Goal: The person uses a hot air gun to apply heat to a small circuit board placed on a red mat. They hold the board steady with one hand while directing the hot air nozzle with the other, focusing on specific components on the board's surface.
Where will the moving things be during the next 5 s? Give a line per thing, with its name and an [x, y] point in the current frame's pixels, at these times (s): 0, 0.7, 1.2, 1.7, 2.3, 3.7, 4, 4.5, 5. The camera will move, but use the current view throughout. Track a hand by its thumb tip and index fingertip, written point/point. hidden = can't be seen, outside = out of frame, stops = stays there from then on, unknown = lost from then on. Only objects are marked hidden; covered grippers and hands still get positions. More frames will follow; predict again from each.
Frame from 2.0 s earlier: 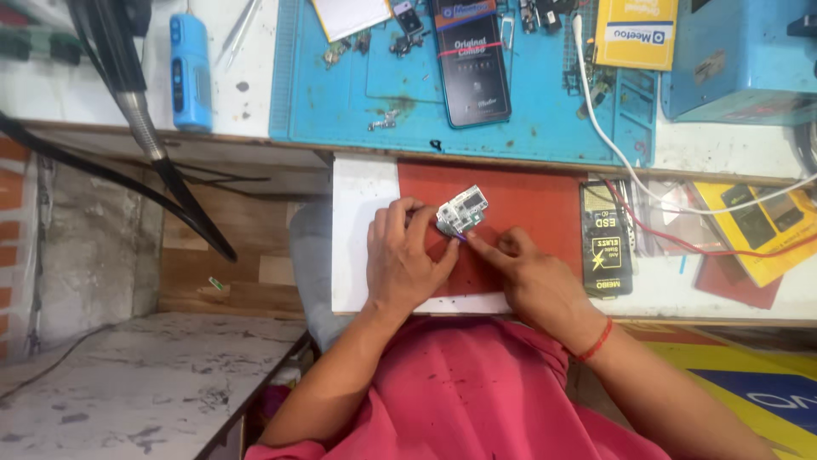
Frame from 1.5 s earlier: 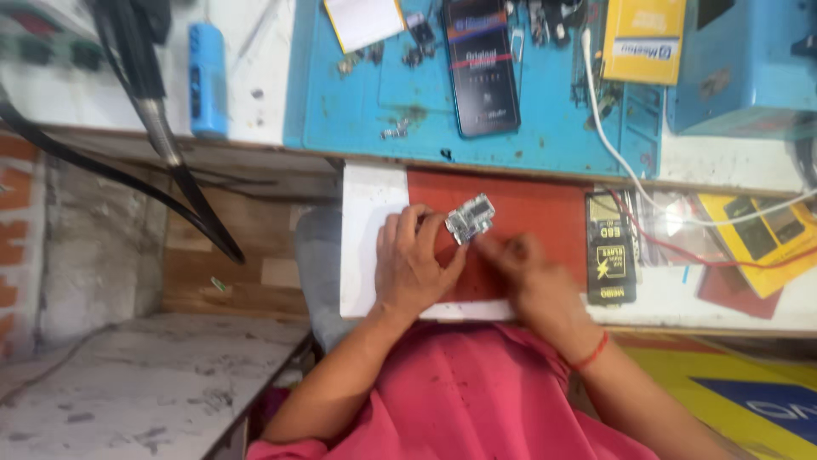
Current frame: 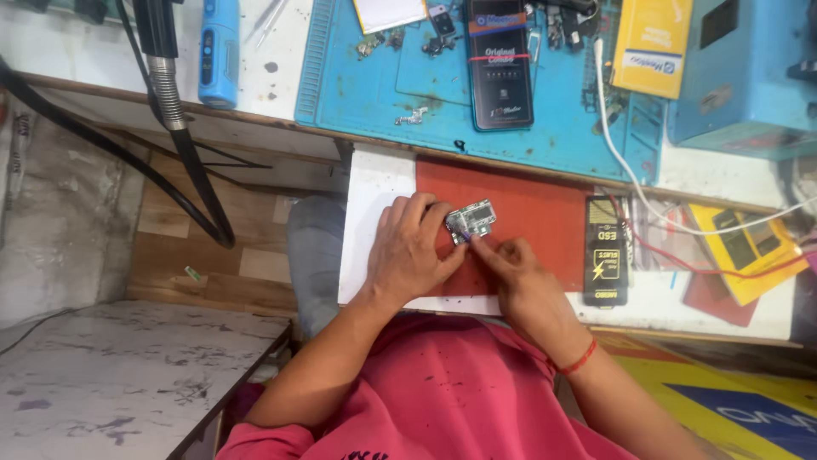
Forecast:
purple and green toothbrush: [470, 239] [470, 242] [478, 238] [473, 240] [473, 247] [475, 234] [486, 236] [479, 241] [485, 238]

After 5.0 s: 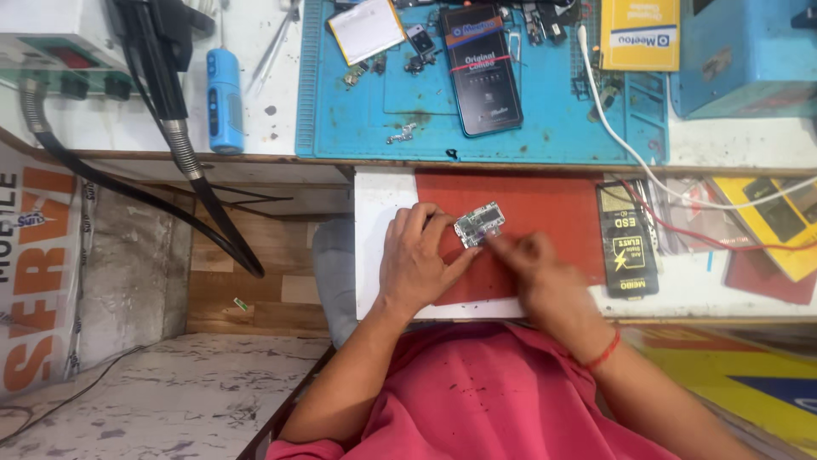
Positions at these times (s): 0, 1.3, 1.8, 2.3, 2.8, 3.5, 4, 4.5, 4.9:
small circuit board: [479, 225] [469, 225] [469, 224] [468, 222] [467, 224] [462, 225] [467, 227] [472, 228] [476, 230]
purple and green toothbrush: [490, 239] [488, 224] [484, 219] [476, 223] [453, 241] [443, 247] [443, 249] [458, 250] [500, 220]
right hand: [529, 271]/[492, 235] [537, 260]/[509, 221] [532, 257]/[502, 225] [527, 266]/[493, 226] [521, 263]/[484, 232] [531, 270]/[492, 237] [516, 266]/[482, 228] [514, 272]/[478, 240] [526, 265]/[502, 222]

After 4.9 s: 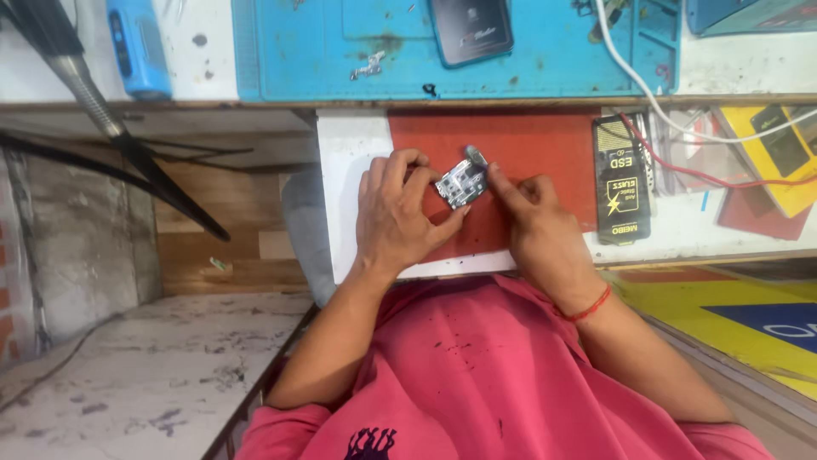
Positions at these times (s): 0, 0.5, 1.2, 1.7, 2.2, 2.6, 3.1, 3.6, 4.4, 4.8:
small circuit board: [462, 183] [472, 177] [481, 179] [457, 217] [457, 217] [457, 217] [457, 217] [457, 217] [522, 238] [504, 272]
purple and green toothbrush: [489, 169] [492, 169] [504, 168] [593, 175] stops
black hot air gun: [51, 26] [51, 26] [51, 26] [51, 26] outside [420, 282] [386, 312] [365, 255] [388, 252] [393, 267]
left hand: [458, 213]/[437, 183] [463, 211]/[436, 185] [464, 211]/[437, 185] [184, 93]/[86, 81] [58, 4]/outside [432, 278]/[407, 246] [426, 291]/[433, 235] [392, 221]/[404, 204] [400, 217]/[401, 205] [408, 222]/[408, 206]
right hand: [520, 220]/[494, 173] [520, 214]/[492, 172] [531, 211]/[508, 173] [570, 218]/[584, 189] [558, 223]/[576, 193] [487, 266]/[484, 217] [431, 290]/[428, 245] [502, 205]/[484, 171] [492, 199]/[480, 162] [491, 206]/[479, 168]

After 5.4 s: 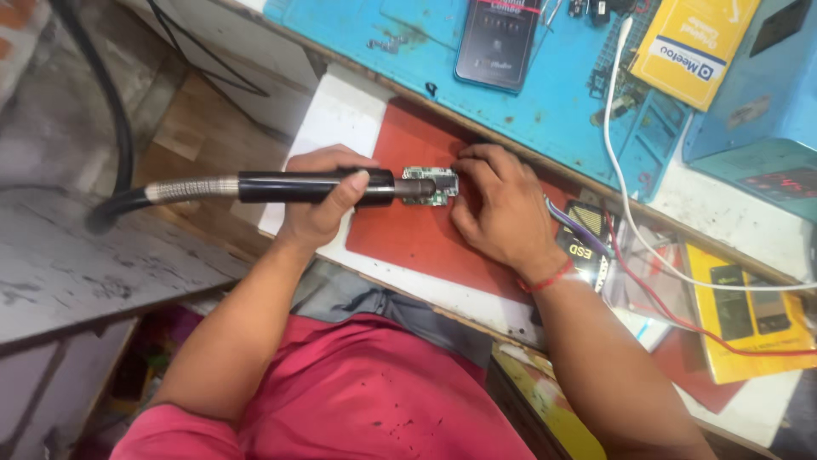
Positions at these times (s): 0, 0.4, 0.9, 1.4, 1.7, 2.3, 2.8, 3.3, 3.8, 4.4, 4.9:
small circuit board: [430, 185] [429, 184] [406, 100] [377, 108] [403, 91] [418, 72] [408, 73] [426, 73] [428, 87] [422, 84] [412, 88]
black hot air gun: [322, 187] [311, 169] [313, 162] [324, 175] [324, 162] [327, 166] [319, 166] [312, 161] [323, 167] [316, 155] [308, 153]
left hand: [359, 165]/[370, 164] [351, 151]/[362, 148] [352, 150]/[362, 145] [366, 161]/[375, 155] [365, 156]/[373, 148] [364, 155]/[373, 150] [359, 151]/[370, 145] [353, 150]/[367, 147] [361, 154]/[370, 149] [362, 154]/[369, 146] [354, 146]/[361, 138]
right hand: [464, 197]/[461, 163] [462, 195]/[460, 163] [459, 190]/[456, 154] [462, 187]/[458, 154] [464, 184]/[464, 150] [457, 190]/[463, 137] [460, 183]/[457, 139] stops

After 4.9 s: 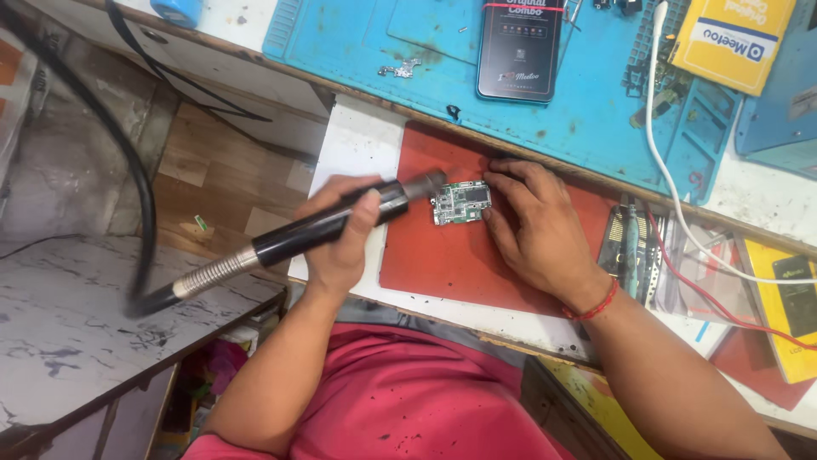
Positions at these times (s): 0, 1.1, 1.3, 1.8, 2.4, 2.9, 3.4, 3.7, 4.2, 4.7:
black hot air gun: [336, 222] [352, 226] [351, 226] [364, 239] [347, 222] [353, 227] [356, 240] [354, 228] stops
left hand: [381, 205]/[385, 189] [398, 211]/[397, 192] [397, 210]/[396, 190] [405, 221]/[406, 199] [393, 208]/[390, 192] [391, 209]/[394, 190] [398, 217]/[401, 200] [398, 214]/[397, 196] [397, 214]/[396, 197] [401, 210]/[395, 188]

